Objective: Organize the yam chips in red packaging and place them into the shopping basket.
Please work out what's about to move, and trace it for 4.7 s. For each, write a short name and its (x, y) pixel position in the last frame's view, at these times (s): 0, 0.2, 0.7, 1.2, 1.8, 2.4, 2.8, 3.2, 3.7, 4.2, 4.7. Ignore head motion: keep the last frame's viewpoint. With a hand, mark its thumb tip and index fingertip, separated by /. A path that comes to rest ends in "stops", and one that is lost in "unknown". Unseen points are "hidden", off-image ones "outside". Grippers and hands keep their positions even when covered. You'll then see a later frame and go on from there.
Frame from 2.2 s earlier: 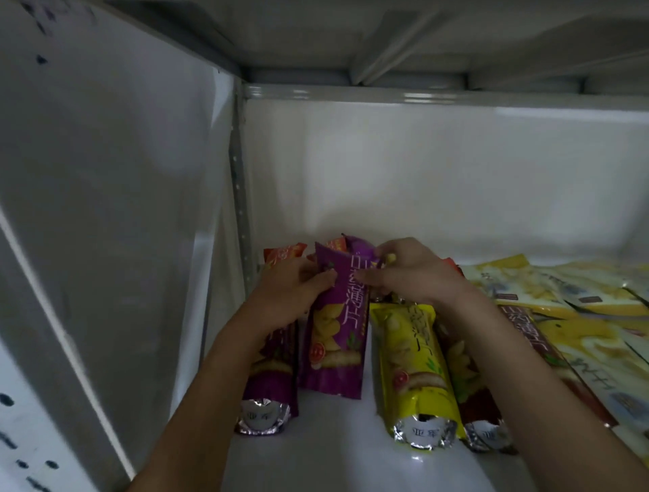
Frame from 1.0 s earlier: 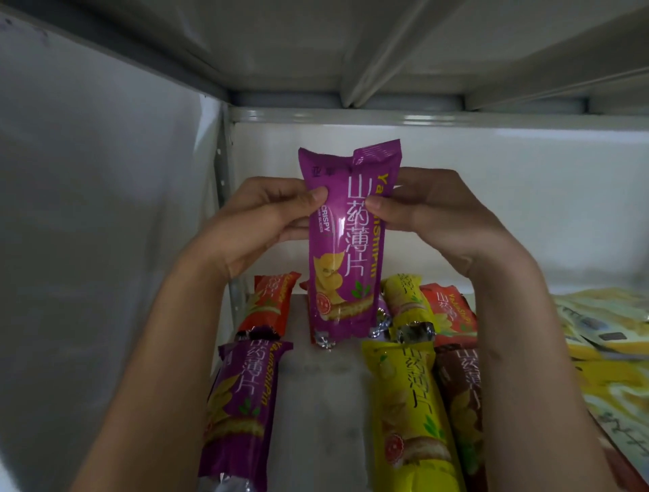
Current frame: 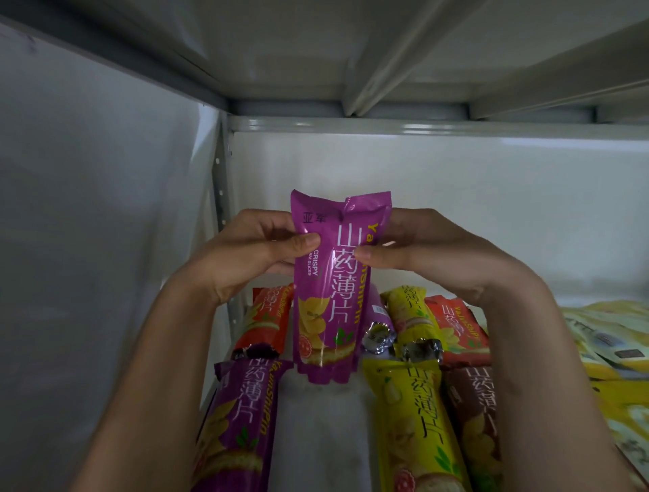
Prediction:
purple yam chips pack: (334, 287) (335, 291) (339, 292) (344, 290) (351, 291) (330, 275) (334, 269) (334, 261) (326, 260) (324, 260) (333, 249)
left hand: (315, 242)/(323, 234) (316, 243)/(325, 233) (325, 245)/(341, 234) (331, 253)/(348, 240) (337, 242)/(354, 234) (320, 234)/(329, 224) (321, 219)/(331, 215) (313, 211)/(331, 214) (306, 213)/(321, 215) (312, 213)/(321, 216) (309, 198)/(327, 209)
right hand: (361, 255)/(348, 233) (369, 261)/(352, 233) (381, 236)/(365, 216) (375, 224)/(365, 207) (372, 201)/(361, 193) (356, 207)/(346, 203) (361, 208)/(350, 197) (352, 216)/(343, 204) (362, 220)/(349, 214) (368, 219)/(352, 228) (352, 218)/(350, 216)

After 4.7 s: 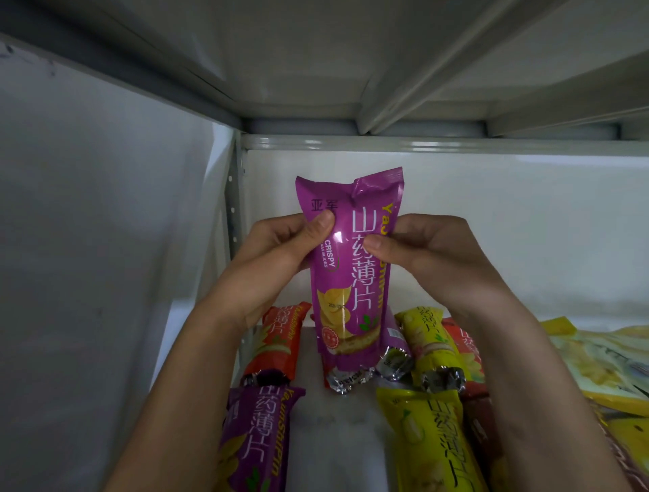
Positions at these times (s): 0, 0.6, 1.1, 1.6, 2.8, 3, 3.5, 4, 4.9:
purple yam chips pack: (350, 272) (349, 267) (346, 252) (345, 241) (352, 223) (348, 227) (354, 228) (362, 241) (359, 283)
left hand: (326, 219)/(343, 230) (335, 236)/(349, 235) (335, 239)/(345, 225) (338, 239)/(344, 232) (350, 248)/(358, 247) (348, 258)/(355, 250) (348, 266)/(357, 250) (352, 274)/(362, 253) (340, 236)/(356, 230)
right hand: (371, 239)/(368, 238) (374, 231)/(359, 229) (369, 241)/(353, 232) (363, 252)/(350, 239) (353, 290)/(345, 245) (354, 297)/(343, 247) (362, 269)/(352, 248) (375, 250)/(367, 244) (381, 227)/(368, 233)

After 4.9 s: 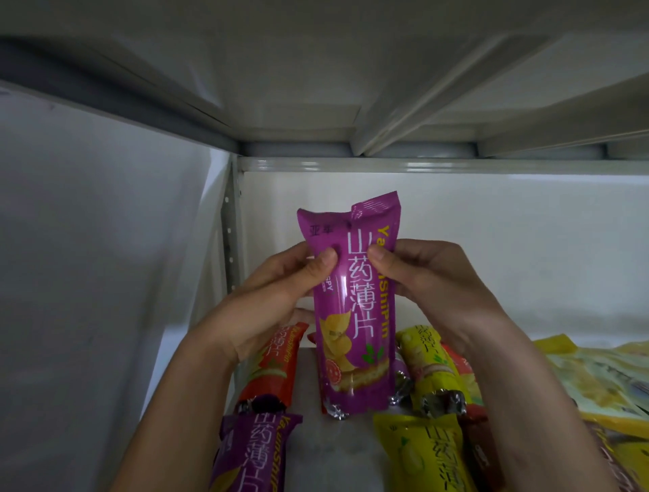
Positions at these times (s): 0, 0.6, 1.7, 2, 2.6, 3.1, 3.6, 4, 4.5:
purple yam chips pack: (354, 307) (342, 321) (342, 329) (337, 333) (348, 336) (343, 329) (337, 306) (347, 295) (357, 278)
left hand: (335, 260)/(351, 253) (319, 249)/(333, 246) (326, 254)/(339, 254) (323, 261)/(336, 256) (322, 249)/(343, 276) (329, 257)/(340, 267) (329, 265)/(340, 271) (346, 299)/(352, 293) (355, 318)/(359, 302)
right hand: (375, 251)/(363, 256) (366, 254)/(352, 245) (361, 258)/(352, 247) (359, 258)/(347, 255) (362, 258)/(353, 279) (365, 262)/(357, 285) (355, 254)/(348, 288) (372, 241)/(358, 258) (379, 235)/(367, 243)

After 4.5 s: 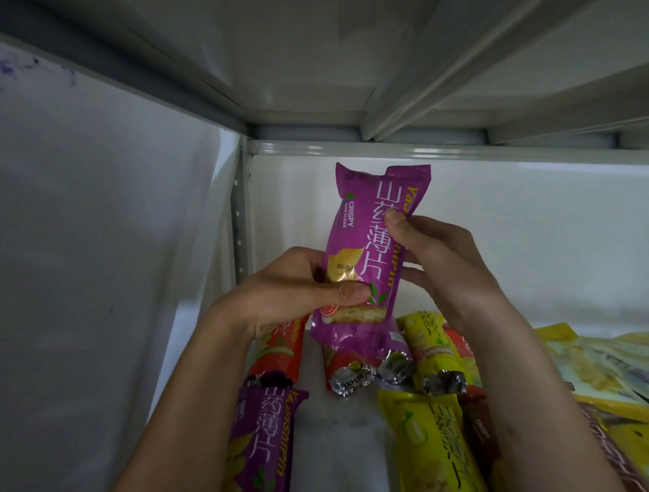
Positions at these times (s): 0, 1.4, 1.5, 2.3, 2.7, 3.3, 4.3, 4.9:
purple yam chips pack: (366, 258) (362, 466) (365, 475) (362, 463) stops
purple yam chips pack: (263, 447) outside outside outside (311, 359) (347, 295) (347, 304) (358, 303)
left hand: (364, 295)/(367, 282) (265, 373)/(237, 403) (263, 382)/(234, 408) (260, 386)/(259, 376) (293, 284)/(314, 284) (323, 259)/(334, 240) (324, 248)/(343, 245) (335, 246)/(353, 242)
right hand: (389, 216)/(377, 224) (348, 368)/(351, 373) (354, 380)/(367, 384) (309, 367)/(326, 390) (352, 288)/(337, 285) (382, 252)/(372, 256) (386, 255)/(377, 263) (397, 248)/(384, 259)

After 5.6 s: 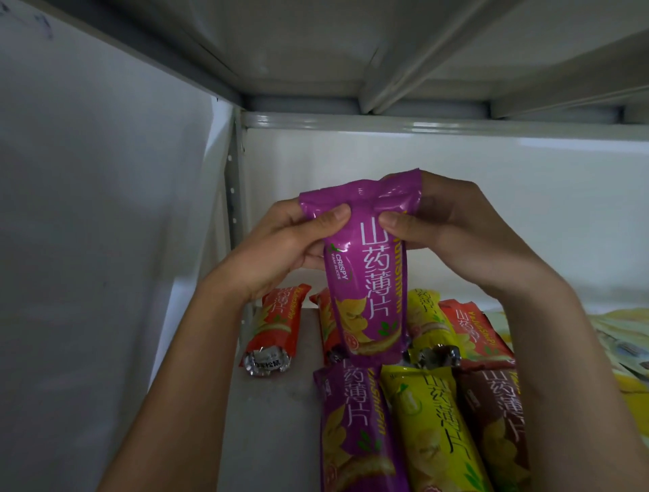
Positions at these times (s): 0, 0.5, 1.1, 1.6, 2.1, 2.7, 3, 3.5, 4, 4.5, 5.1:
purple yam chips pack: (365, 271) (356, 277) (351, 263) (342, 250) (344, 246) (346, 244) (340, 249) (339, 255) (339, 248) (339, 243) (346, 234)
left hand: (347, 212)/(358, 208) (339, 207)/(350, 207) (335, 197)/(348, 199) (338, 205)/(344, 187) (327, 203)/(339, 192) (318, 197)/(337, 193) (312, 198)/(331, 196) (310, 198)/(329, 204) (341, 214)/(346, 193) (344, 200)/(344, 190) (322, 179)/(337, 184)
right hand: (386, 215)/(375, 201) (378, 201)/(367, 187) (377, 197)/(365, 197) (370, 193)/(355, 198) (374, 191)/(359, 189) (381, 195)/(359, 187) (380, 201)/(356, 194) (369, 219)/(355, 199) (374, 213)/(361, 212) (388, 197)/(363, 198) (365, 197)/(362, 179)

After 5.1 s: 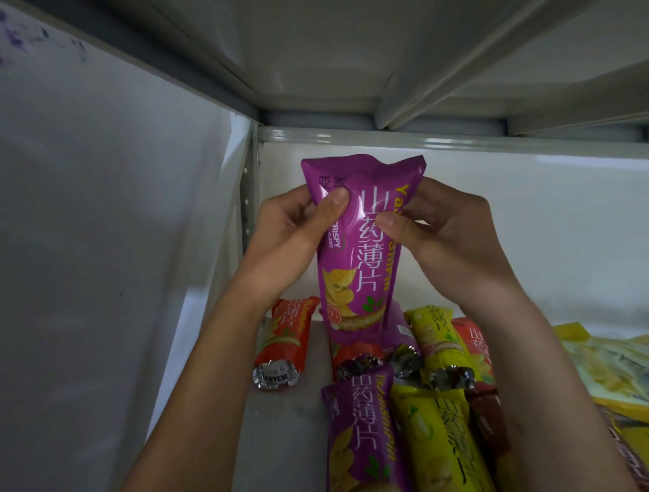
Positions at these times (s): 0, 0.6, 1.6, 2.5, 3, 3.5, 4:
purple yam chips pack: (360, 251) (356, 249) (353, 224) (350, 210) (357, 211) (366, 218) (370, 252)
left hand: (337, 195)/(352, 200) (343, 215)/(352, 212) (349, 218)/(357, 225) (355, 233)/(357, 237) (360, 258)/(366, 245) (357, 262)/(367, 247) (356, 237)/(371, 233)
right hand: (380, 214)/(377, 196) (378, 233)/(365, 218) (358, 264)/(355, 234) (360, 280)/(353, 238) (363, 290)/(354, 235) (378, 246)/(369, 238) (390, 225)/(377, 222)

